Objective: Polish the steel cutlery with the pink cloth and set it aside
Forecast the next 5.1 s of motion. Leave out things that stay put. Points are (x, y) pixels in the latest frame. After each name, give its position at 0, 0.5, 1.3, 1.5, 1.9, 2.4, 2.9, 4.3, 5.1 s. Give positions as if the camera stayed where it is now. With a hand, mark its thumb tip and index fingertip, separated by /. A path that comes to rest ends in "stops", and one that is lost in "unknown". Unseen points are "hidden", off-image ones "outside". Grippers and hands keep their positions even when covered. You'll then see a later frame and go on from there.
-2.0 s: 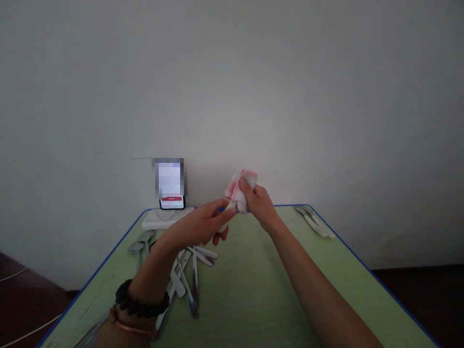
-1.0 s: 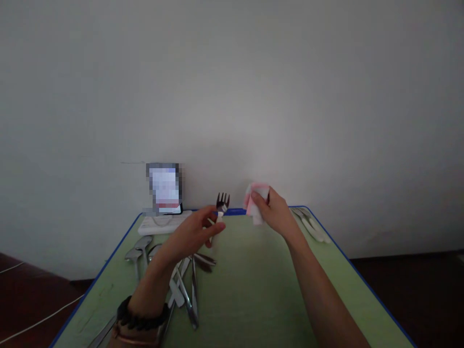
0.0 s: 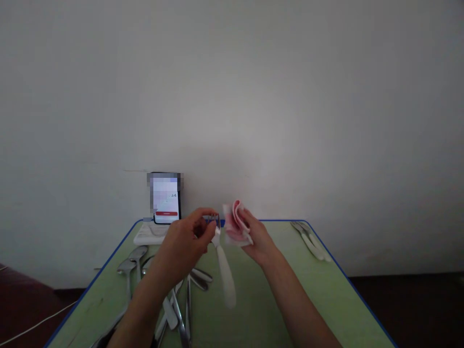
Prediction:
pink and white cloth: (236, 224) (235, 225) (227, 231) (228, 233) (222, 247) (234, 249) (227, 251) (248, 260) (231, 260)
white-handled steel fork: (223, 261) (221, 258) (223, 251) (224, 246) (223, 241) (232, 241) (228, 242) (224, 245) (227, 248)
left hand: (217, 222)/(218, 215) (214, 221)/(214, 222) (207, 214)/(213, 218) (208, 218)/(211, 216) (211, 219)/(212, 218) (220, 226)/(212, 246) (220, 226)/(206, 249) (208, 228)/(188, 252) (221, 235)/(214, 260)
right hand: (238, 208)/(235, 208) (230, 224)/(227, 214) (224, 232)/(216, 233) (226, 222)/(216, 228) (221, 235)/(222, 246) (228, 243)/(233, 248) (221, 250)/(225, 248) (242, 254)/(245, 258) (222, 255)/(227, 256)

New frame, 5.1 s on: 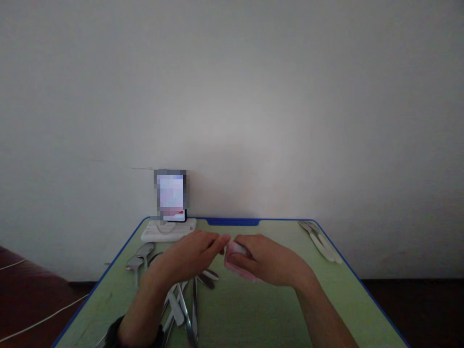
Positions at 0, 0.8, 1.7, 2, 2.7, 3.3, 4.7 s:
pink and white cloth: (239, 261) (248, 260) (253, 272) (271, 267) (263, 270) (260, 267) (263, 246)
white-handled steel fork: (234, 248) (235, 246) (231, 252) (227, 242) (232, 247) (235, 239) (234, 231)
left hand: (229, 235)/(221, 260) (224, 228)/(217, 246) (213, 220)/(196, 241) (198, 210)/(184, 235) (210, 216)/(203, 243) (213, 215)/(218, 216) (237, 220)/(242, 232)
right hand: (230, 256)/(234, 257) (236, 248)/(241, 258) (236, 258)/(245, 267) (252, 248)/(259, 258) (245, 255)/(256, 265) (243, 247)/(244, 260) (265, 221)/(254, 232)

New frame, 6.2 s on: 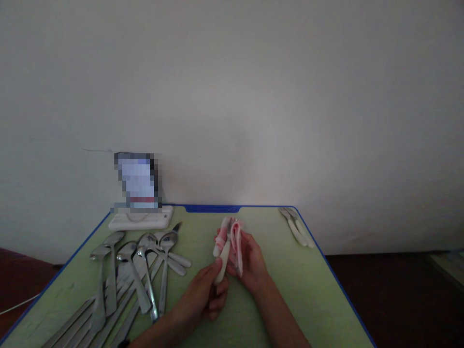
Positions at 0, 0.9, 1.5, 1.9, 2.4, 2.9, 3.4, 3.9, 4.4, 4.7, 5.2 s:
white-handled steel fork: (225, 251) (224, 264) (220, 261) (223, 260) (227, 255) (222, 260) (222, 263) (220, 258) (224, 258) (222, 254) (227, 257)
left hand: (222, 257)/(227, 276) (224, 263)/(229, 280) (219, 264)/(221, 285) (217, 260)/(225, 282) (220, 264)/(221, 285) (226, 270)/(233, 265) (227, 274)/(231, 286) (226, 272)/(232, 262) (230, 277)/(232, 279) (221, 266)/(220, 293) (225, 270)/(225, 292)
right hand: (238, 230)/(225, 227) (231, 233)/(230, 234) (232, 231)/(223, 235) (231, 232)/(225, 239) (245, 225)/(233, 224) (227, 240)/(218, 240) (227, 243)/(220, 248) (225, 238)/(218, 238) (236, 228)/(224, 231) (227, 235)/(220, 238) (237, 227)/(224, 231)

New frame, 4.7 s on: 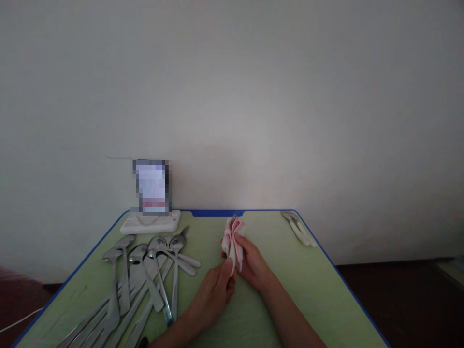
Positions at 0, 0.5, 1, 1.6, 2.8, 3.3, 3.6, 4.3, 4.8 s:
pink and white cloth: (233, 240) (237, 239) (234, 240) (233, 241) (232, 241) (233, 242) (237, 237) (234, 243) (243, 231)
white-handled steel fork: (233, 246) (237, 249) (235, 258) (234, 259) (235, 261) (236, 260) (235, 252) (233, 258) (239, 254)
left hand: (233, 256)/(233, 284) (237, 259)/(237, 283) (235, 265)/(239, 277) (239, 267)/(238, 283) (242, 269)/(240, 284) (241, 268)/(239, 284) (233, 260)/(234, 289) (239, 264)/(235, 287) (237, 260)/(233, 295)
right hand: (236, 230)/(229, 234) (245, 222)/(233, 227) (234, 235)/(229, 237) (232, 234)/(227, 237) (232, 235)/(227, 238) (233, 233)/(227, 236) (240, 224)/(233, 228) (234, 232)/(227, 240) (247, 221)/(240, 224)

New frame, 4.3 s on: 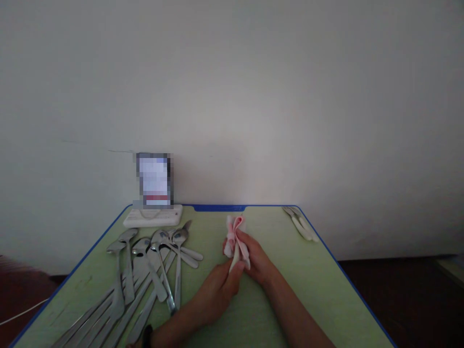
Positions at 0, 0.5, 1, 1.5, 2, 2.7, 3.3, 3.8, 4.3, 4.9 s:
pink and white cloth: (236, 239) (246, 228) (239, 231) (240, 233) (245, 235) (238, 233) (240, 233) (236, 231) stops
white-handled steel fork: (236, 254) (242, 250) (238, 249) (238, 244) (238, 243) (232, 245) (238, 252) (232, 238) (236, 243) (235, 244)
left hand: (242, 260)/(238, 283) (240, 256)/(236, 290) (242, 257)/(236, 285) (238, 253)/(237, 284) (230, 254)/(234, 273) (226, 245)/(228, 245) (232, 249)/(234, 256) (235, 253)/(238, 247) (238, 259)/(239, 262) (239, 258)/(241, 262)
right hand: (237, 228)/(230, 236) (249, 218)/(242, 220) (244, 220)/(236, 222) (247, 217)/(235, 219) (255, 220)/(238, 223) (240, 226)/(231, 233) (241, 225)/(234, 232) (244, 221)/(234, 221) (239, 226)/(234, 231) (239, 224)/(235, 232)

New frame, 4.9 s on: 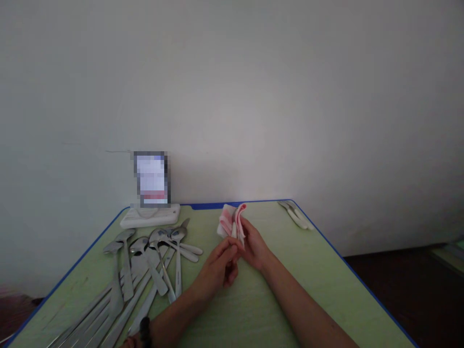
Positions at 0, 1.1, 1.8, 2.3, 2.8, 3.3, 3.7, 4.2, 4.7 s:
white-handled steel fork: (234, 232) (233, 243) (234, 241) (229, 241) (233, 241) (228, 237) stops
left hand: (239, 244)/(241, 249) (236, 244)/(240, 250) (239, 243)/(241, 249) (239, 243)/(239, 246) (241, 245)/(242, 243) (231, 237)/(234, 234) (230, 237)/(230, 237) (233, 241)/(230, 242) (234, 239)/(231, 242)
right hand: (237, 214)/(233, 222) (237, 228)/(239, 224) (238, 214)/(235, 220) (233, 220)/(231, 222) (241, 212)/(235, 217) (236, 223)/(226, 220) (232, 221)/(225, 220) (232, 220)/(228, 221) (234, 218)/(229, 221)

